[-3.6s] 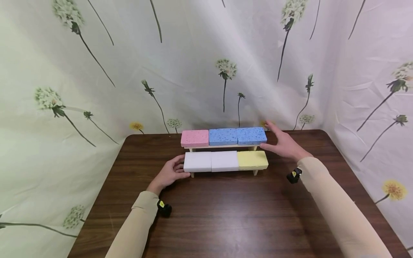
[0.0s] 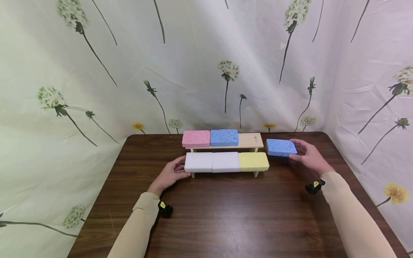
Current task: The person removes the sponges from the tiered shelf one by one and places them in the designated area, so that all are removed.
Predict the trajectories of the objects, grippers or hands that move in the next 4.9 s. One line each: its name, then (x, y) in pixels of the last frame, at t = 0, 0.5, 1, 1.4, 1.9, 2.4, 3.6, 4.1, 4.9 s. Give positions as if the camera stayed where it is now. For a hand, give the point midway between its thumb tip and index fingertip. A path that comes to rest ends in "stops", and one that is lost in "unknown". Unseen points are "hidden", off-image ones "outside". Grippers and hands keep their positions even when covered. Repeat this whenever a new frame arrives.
blue sponge: (281, 147) (278, 152) (276, 156) stops
right hand: (280, 148) (277, 152) (275, 155) (274, 156) (274, 156) (274, 156) (270, 146) (257, 138) (239, 135)

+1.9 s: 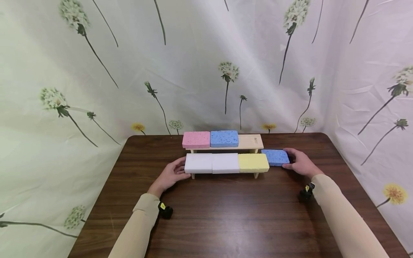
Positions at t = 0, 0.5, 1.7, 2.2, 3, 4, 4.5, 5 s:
right hand: (274, 157) (274, 157) (270, 147) (257, 139) (239, 136) (230, 138) (227, 138) (226, 138)

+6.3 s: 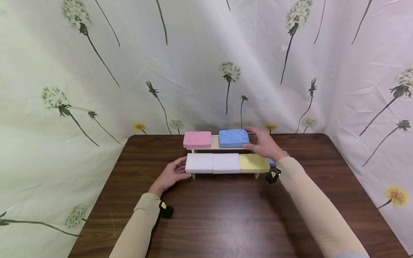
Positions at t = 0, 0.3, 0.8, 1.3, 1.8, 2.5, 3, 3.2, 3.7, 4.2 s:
blue sponge: (234, 138) (239, 138) (244, 138) (251, 138) (260, 138) (271, 139) (278, 140) (281, 141) (287, 145) (295, 149)
right hand: (235, 136) (239, 136) (245, 137) (252, 138) (261, 138) (272, 140) (279, 141) (282, 141) (289, 145) (296, 149)

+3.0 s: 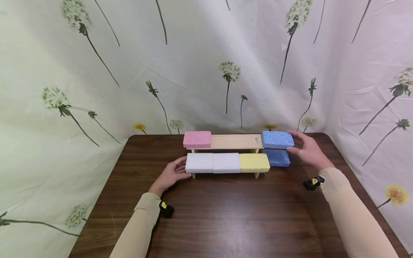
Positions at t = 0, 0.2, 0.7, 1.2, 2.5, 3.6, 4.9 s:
blue sponge: (278, 140) (281, 140) (287, 144) (296, 148) (305, 158) stops
right hand: (279, 140) (282, 141) (288, 145) (296, 148) (305, 156) (303, 158) (290, 150)

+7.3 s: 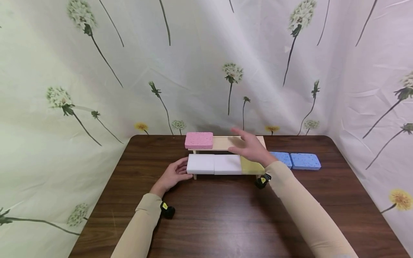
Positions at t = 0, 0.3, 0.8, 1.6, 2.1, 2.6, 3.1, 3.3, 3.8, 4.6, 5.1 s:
pink sponge: (199, 140) (199, 140) (199, 140) (199, 140) (199, 140) (200, 140) (203, 140) (205, 140) (209, 141) (219, 141) (228, 142)
right hand: (221, 139) (216, 140) (208, 140) (200, 140) (200, 140) (201, 140) (204, 140) (206, 140) (210, 141) (220, 141) (228, 142)

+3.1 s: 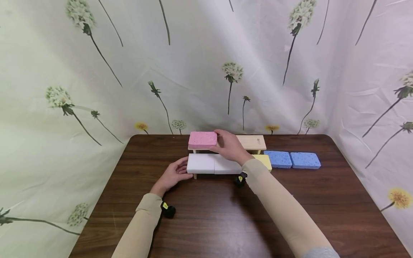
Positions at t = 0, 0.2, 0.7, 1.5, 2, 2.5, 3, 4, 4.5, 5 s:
pink sponge: (203, 140) (205, 140) (209, 141) (219, 141) (228, 141) (236, 141) (243, 142) (255, 144) (261, 143) (268, 145)
right hand: (204, 139) (206, 139) (210, 141) (220, 141) (228, 141) (237, 142) (243, 143) (256, 145) (262, 145) (269, 147)

